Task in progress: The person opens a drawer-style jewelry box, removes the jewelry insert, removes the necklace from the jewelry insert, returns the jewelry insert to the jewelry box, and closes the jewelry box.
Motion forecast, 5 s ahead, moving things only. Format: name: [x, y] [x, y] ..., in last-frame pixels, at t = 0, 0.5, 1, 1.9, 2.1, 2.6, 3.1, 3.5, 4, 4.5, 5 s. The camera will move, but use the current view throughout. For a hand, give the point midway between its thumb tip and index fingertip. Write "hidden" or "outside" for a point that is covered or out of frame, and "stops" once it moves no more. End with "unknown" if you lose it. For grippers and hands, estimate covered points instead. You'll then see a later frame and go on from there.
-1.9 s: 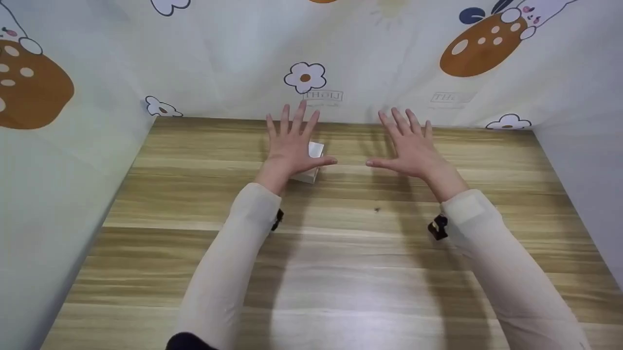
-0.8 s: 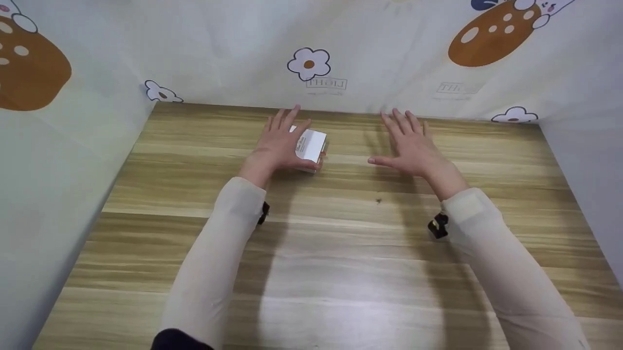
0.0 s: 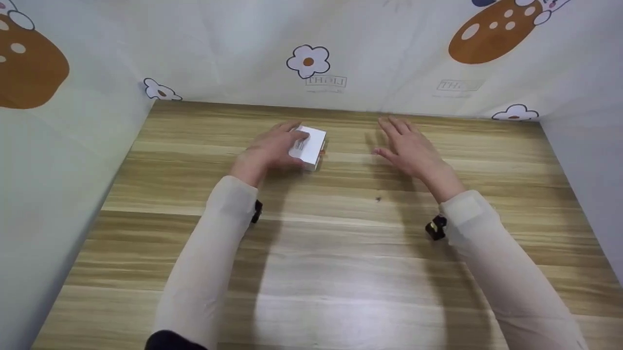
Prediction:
white jewelry box: [307, 147] [309, 148] [314, 149] [325, 151] [327, 152] [332, 154] [340, 155] stops
left hand: [304, 153] [304, 153] [308, 154] [320, 158] [321, 159] [327, 161] [334, 162] stops
right hand: [373, 137] [364, 140] [350, 144] [346, 152] [347, 153] [349, 159] [354, 164] [353, 169] [354, 163] [358, 166] [359, 166]

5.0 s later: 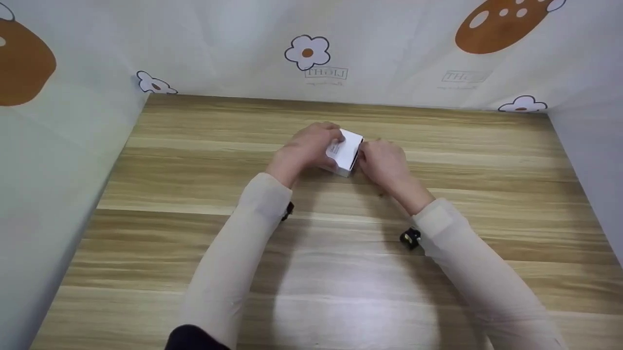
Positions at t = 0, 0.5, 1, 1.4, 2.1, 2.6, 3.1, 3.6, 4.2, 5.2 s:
right hand: [361, 162] [362, 161] [362, 161] [363, 160] [366, 162] [369, 163] [373, 167] [376, 168] [378, 170] [382, 172]

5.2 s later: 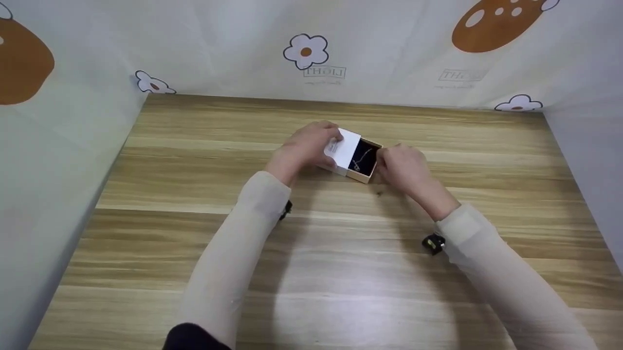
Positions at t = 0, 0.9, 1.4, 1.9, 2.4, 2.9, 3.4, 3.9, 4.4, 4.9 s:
right hand: [380, 170] [383, 171] [386, 172] [386, 172] [389, 174] stops

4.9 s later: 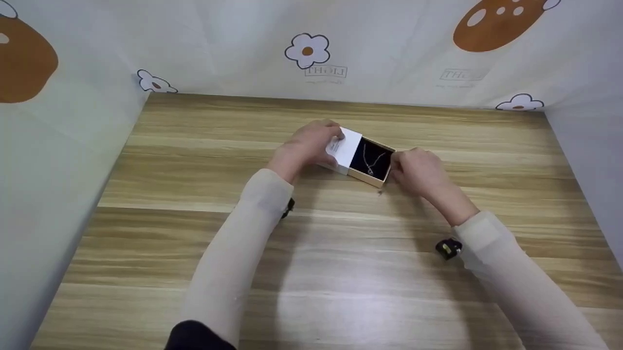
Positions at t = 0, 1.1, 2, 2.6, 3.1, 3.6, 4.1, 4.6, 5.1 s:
right hand: [394, 174] [396, 175] [398, 167] [388, 158] [376, 157] [371, 157] stops

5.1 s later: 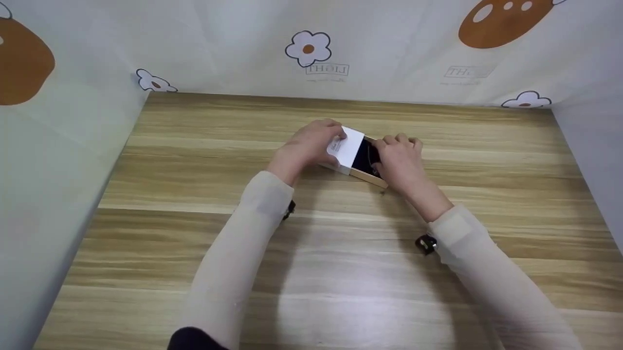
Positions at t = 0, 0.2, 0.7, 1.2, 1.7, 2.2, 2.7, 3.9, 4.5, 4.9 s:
right hand: [369, 157] [369, 157] [370, 157] [370, 156] [368, 155] [368, 151] [370, 149] [387, 148] [390, 150] [390, 154]

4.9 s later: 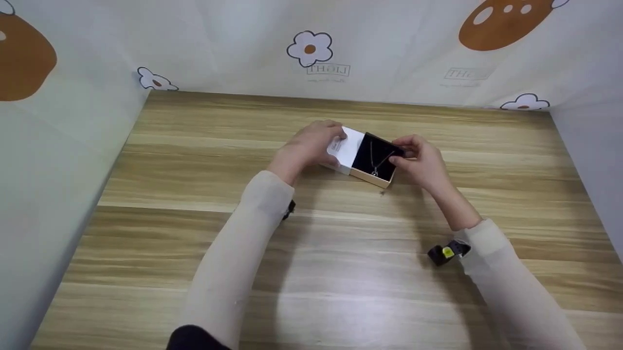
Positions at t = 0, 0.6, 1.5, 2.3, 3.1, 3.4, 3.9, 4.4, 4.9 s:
black jewelry insert with necklace: [377, 157] [376, 157] [377, 157] [377, 156] [379, 153] [380, 152] [381, 151] [383, 150] [383, 142]
right hand: [390, 155] [389, 156] [390, 156] [391, 154] [393, 148] [394, 147] [396, 145] [398, 143] [397, 137]

